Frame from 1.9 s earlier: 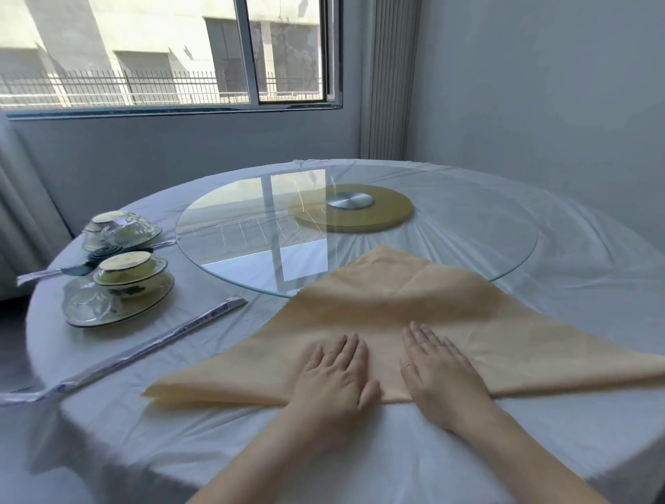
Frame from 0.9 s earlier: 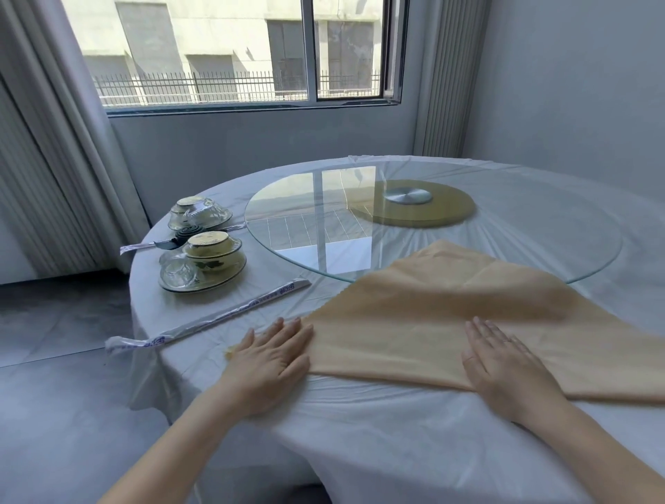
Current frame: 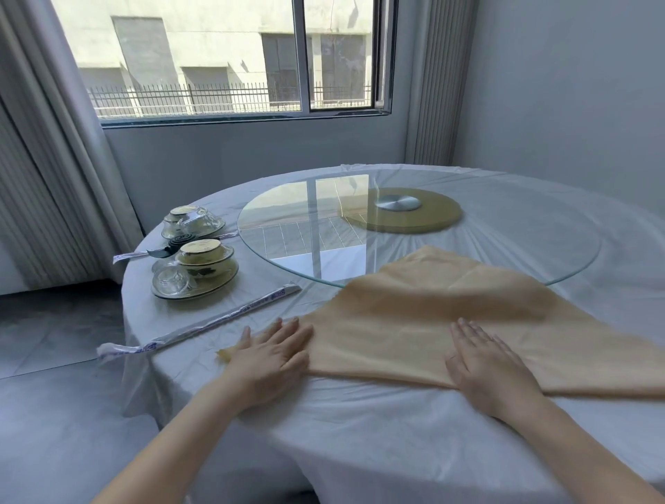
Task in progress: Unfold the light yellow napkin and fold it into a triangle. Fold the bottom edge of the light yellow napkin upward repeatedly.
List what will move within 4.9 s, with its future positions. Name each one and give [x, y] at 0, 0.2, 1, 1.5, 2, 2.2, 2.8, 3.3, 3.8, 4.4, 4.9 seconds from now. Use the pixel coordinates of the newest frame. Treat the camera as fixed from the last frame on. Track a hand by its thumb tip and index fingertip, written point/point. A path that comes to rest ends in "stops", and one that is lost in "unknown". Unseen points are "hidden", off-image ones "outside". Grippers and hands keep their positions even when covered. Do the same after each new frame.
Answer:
left hand: [311, 350]/[313, 323] [379, 343]/[376, 320] [464, 376]/[437, 321] [472, 378]/[441, 317] [411, 391]/[400, 363] [392, 374]/[383, 376] [381, 337]/[383, 333] [557, 411]/[546, 364] [557, 415]/[552, 360] [565, 416]/[552, 361] [504, 404]/[465, 395]
right hand: [447, 345]/[452, 314] [446, 345]/[451, 314] [531, 355]/[544, 324] [627, 360]/[635, 333] [551, 399]/[548, 366] [559, 388]/[561, 384] [550, 375]/[558, 377] [566, 379]/[568, 366] [660, 419]/[628, 365] outside/[636, 354] [563, 386]/[527, 334]

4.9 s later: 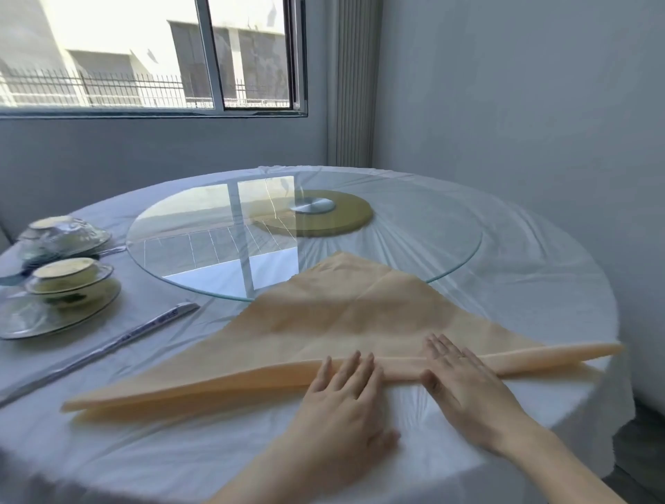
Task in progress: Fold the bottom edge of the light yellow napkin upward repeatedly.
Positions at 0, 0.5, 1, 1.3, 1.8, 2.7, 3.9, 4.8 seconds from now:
light yellow cloth napkin: [346, 330] [340, 334] [327, 332] [324, 333] [331, 333] [344, 330] [334, 329] [330, 328]
left hand: [395, 404]/[369, 397] [346, 406]/[344, 357] [245, 439]/[255, 363] [202, 448]/[227, 376] [142, 419]/[184, 368] [290, 374]/[290, 381] [382, 385]/[385, 338] [381, 382]/[367, 376]
right hand: [439, 380]/[420, 328] [353, 402]/[337, 343] [349, 402]/[334, 346] [350, 404]/[337, 348] [353, 404]/[340, 346] [400, 374]/[394, 362] [394, 348]/[398, 357] [453, 370]/[439, 336]

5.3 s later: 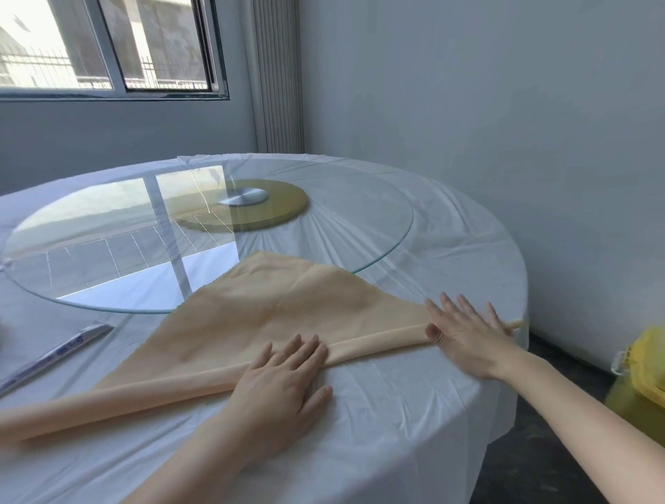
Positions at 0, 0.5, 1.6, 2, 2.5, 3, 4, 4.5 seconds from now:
light yellow cloth napkin: [272, 330] [269, 329] [256, 335] [252, 337] [245, 340] [263, 332] [275, 329] [273, 332]
left hand: [330, 387]/[330, 329] [324, 381]/[317, 330] [217, 433]/[207, 361] [170, 439]/[172, 368] [95, 457]/[108, 381] [254, 371]/[254, 331] [339, 392]/[318, 334] [351, 420]/[320, 333]
right hand: [430, 326]/[425, 293] [316, 378]/[311, 319] [276, 394]/[269, 338] [275, 396]/[269, 339] [276, 395]/[269, 337] [276, 389]/[269, 337] [339, 370]/[322, 321] [390, 357]/[373, 328]

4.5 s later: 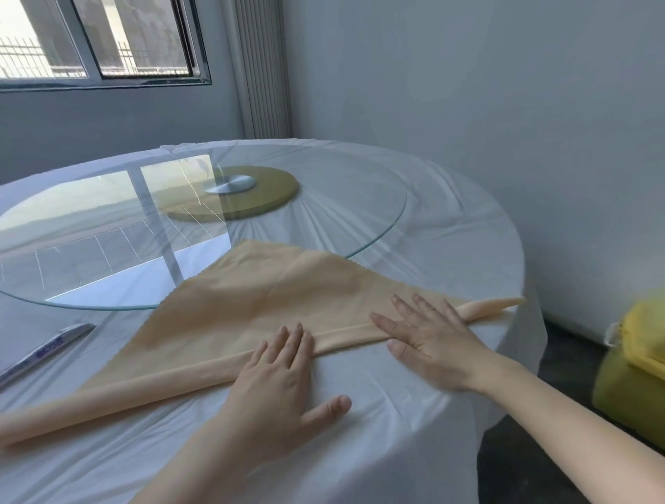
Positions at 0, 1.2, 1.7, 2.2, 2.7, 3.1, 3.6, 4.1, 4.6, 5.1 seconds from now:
left hand: [346, 409]/[312, 320] [211, 372]/[219, 371] [211, 366]/[207, 364] [303, 349]/[301, 349] [345, 367]/[323, 314] [337, 381]/[325, 311] [345, 356]/[317, 344] [343, 369]/[326, 317] [289, 408]/[274, 338] [251, 431]/[236, 350]
right hand: [386, 342]/[366, 313] [340, 332]/[344, 335] [350, 336]/[349, 331] [350, 345]/[328, 316] [360, 345]/[338, 311] [400, 319]/[372, 292] [414, 297]/[405, 276] [336, 349]/[328, 296] [321, 361]/[313, 301] [292, 369]/[269, 322]

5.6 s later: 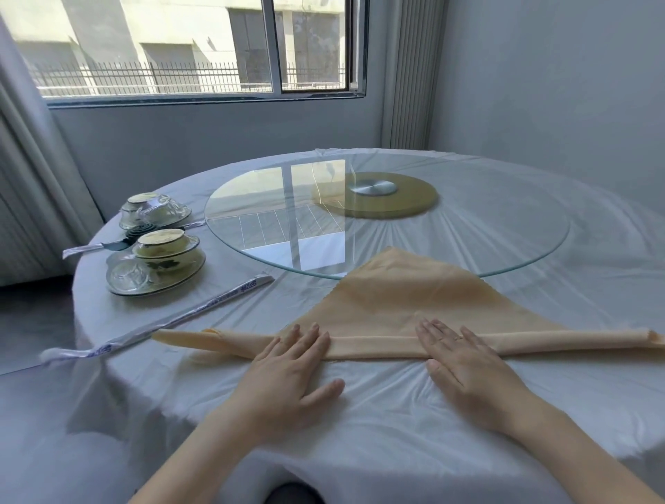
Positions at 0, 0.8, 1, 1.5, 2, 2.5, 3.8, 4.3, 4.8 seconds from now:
left hand: [341, 390]/[334, 322] [296, 392]/[290, 328] [296, 390]/[292, 328] [251, 384]/[252, 327] [349, 362]/[358, 346] [353, 340]/[349, 347] [480, 366]/[468, 313] [499, 378]/[473, 309] [481, 376]/[441, 357]
right hand: [439, 360]/[412, 313] [438, 362]/[412, 313] [386, 373]/[371, 314] [372, 372]/[348, 324] [375, 373]/[354, 323] [480, 350]/[474, 344] [512, 344]/[485, 306] [541, 333]/[528, 307] [586, 329]/[597, 304]

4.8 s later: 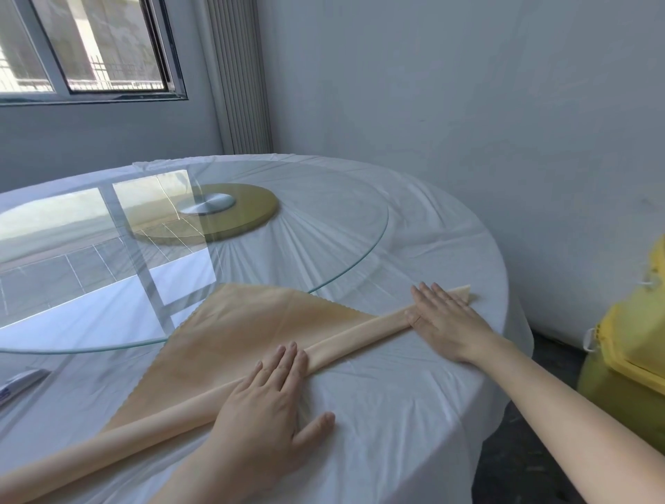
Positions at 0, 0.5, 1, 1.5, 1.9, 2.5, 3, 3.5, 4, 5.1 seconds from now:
light yellow cloth napkin: [245, 355] [248, 362] [240, 361] [232, 362] [225, 367] [216, 374] [222, 372] [231, 360] [243, 371] [250, 362]
left hand: [328, 403]/[295, 389] [332, 416]/[306, 337] [274, 425]/[233, 361] [251, 452]/[218, 368] [164, 497]/[154, 390] outside/[12, 437] [42, 467]/outside [220, 408]/[221, 405] [226, 408]/[221, 416] [317, 382]/[309, 334]
right hand: [408, 312]/[413, 284] [346, 340]/[344, 294] [315, 376]/[297, 328] [248, 407]/[230, 350] [249, 406]/[231, 351] [250, 408]/[229, 352] [253, 408]/[232, 348] [259, 388]/[245, 344] [329, 369]/[318, 364] [319, 362]/[304, 324]

